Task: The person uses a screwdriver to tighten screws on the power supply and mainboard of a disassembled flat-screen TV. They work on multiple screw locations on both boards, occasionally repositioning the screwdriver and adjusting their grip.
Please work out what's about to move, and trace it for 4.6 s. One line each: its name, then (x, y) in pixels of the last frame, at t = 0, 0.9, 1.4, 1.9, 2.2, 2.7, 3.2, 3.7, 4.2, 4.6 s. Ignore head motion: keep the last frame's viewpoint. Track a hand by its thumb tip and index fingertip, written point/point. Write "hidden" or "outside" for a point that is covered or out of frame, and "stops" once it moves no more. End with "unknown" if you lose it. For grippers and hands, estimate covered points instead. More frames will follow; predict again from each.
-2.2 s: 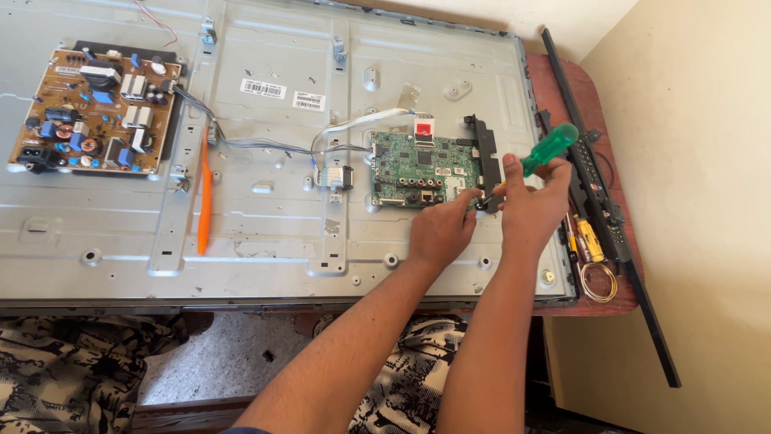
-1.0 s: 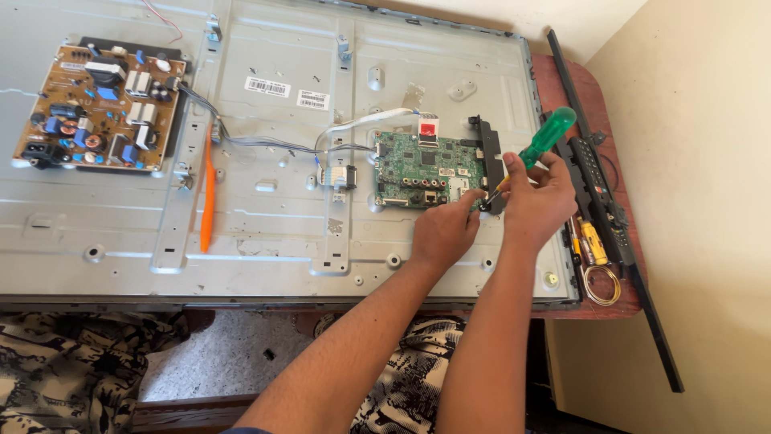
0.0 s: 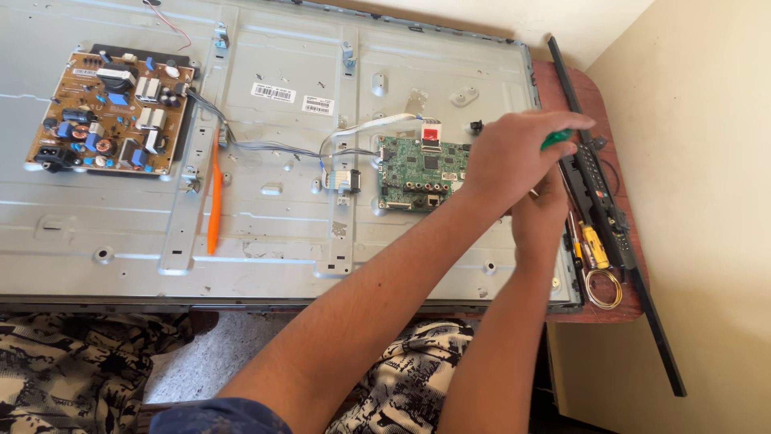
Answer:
green-handled screwdriver: (545, 147) (543, 158) (533, 151) (531, 165) (547, 168) (731, 314) (643, 278) (634, 277) (526, 154) (399, 134)
black plastic cover strip: (584, 203) (584, 203) (584, 203) (584, 203) (584, 203) (584, 203) (581, 196) (573, 195) (548, 189) (517, 181)
left hand: (577, 148)/(590, 120) (569, 137)/(585, 114) (586, 148)/(593, 124) (558, 132)/(575, 129) (571, 151)/(587, 130) (478, 296)/(482, 265) (473, 295)/(478, 266) (473, 295)/(477, 264) (435, 246)/(442, 222) (359, 129)/(366, 117)
right hand: (514, 174)/(525, 155) (517, 174)/(530, 173) (516, 184)/(521, 161) (513, 176)/(524, 171) (529, 179)/(548, 170) (694, 300)/(688, 307) (611, 279)/(627, 285) (619, 277)/(636, 285) (503, 156)/(512, 167) (379, 138)/(397, 139)

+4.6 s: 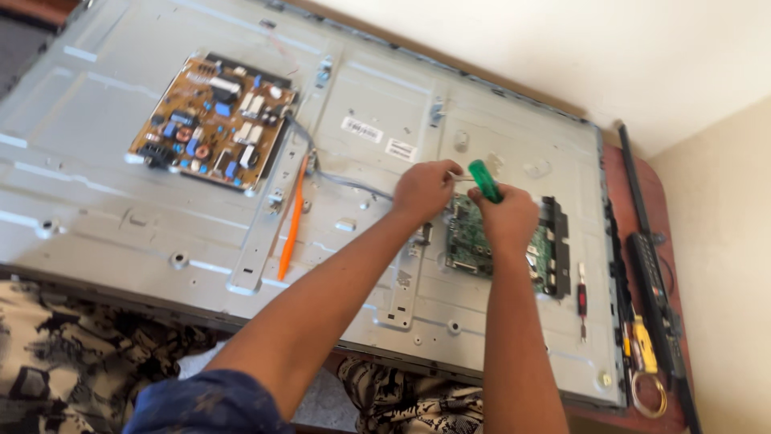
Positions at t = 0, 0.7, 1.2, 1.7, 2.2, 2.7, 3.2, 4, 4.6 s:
green-handled screwdriver: (489, 189) (473, 190) (473, 190) (558, 171) (658, 200) (665, 204) (647, 192) (594, 168) (566, 165)
left hand: (452, 178)/(460, 168) (447, 186)/(456, 157) (447, 187)/(456, 160) (447, 183)/(456, 174) (459, 177)/(463, 176) (466, 178)/(468, 180) (466, 188)/(468, 186) stops
right hand: (468, 189)/(485, 192) (455, 191)/(472, 189) (455, 193)/(471, 192) (535, 161)/(536, 171) (653, 167)/(639, 183) (669, 169)/(650, 184) (644, 159)/(627, 174) (584, 147)/(579, 154) (544, 169)/(563, 153)

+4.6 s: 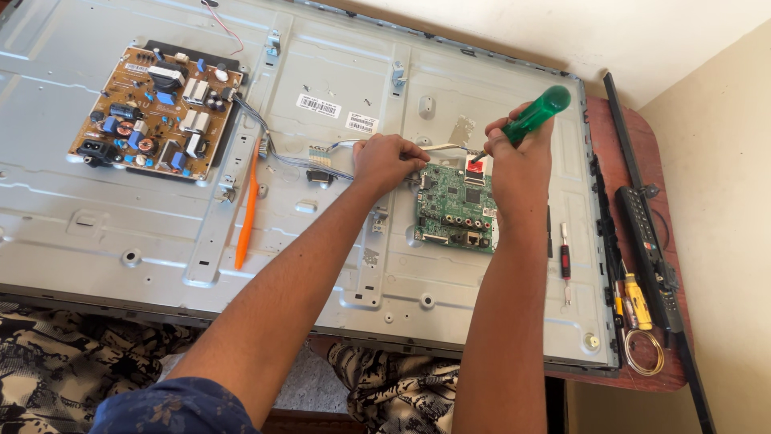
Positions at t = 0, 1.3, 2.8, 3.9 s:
green-handled screwdriver: (518, 128) (469, 122) (442, 117) (462, 122)
right hand: (496, 134)/(513, 114) (455, 127)/(474, 109) (472, 95)/(475, 58) (486, 94)/(487, 63)

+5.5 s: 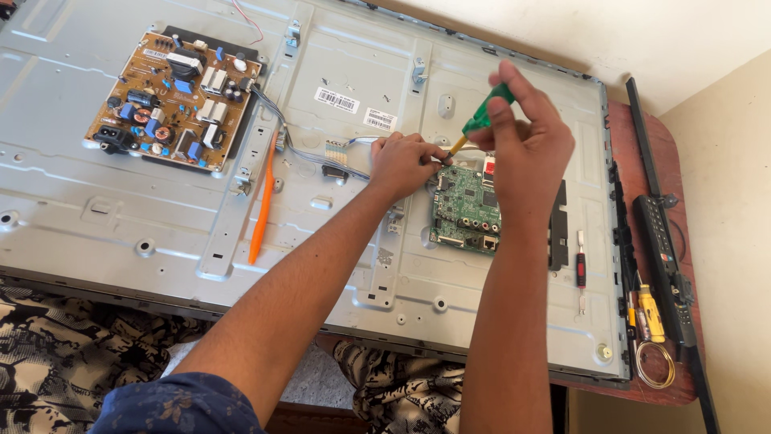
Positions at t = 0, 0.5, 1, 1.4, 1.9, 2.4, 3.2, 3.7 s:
right hand: (490, 96)/(500, 70) (481, 96)/(487, 82) (487, 94)/(496, 71) (510, 89)/(503, 68) (508, 96)/(511, 70) (509, 99)/(519, 67) (504, 101)/(507, 78) (489, 99)/(501, 78)

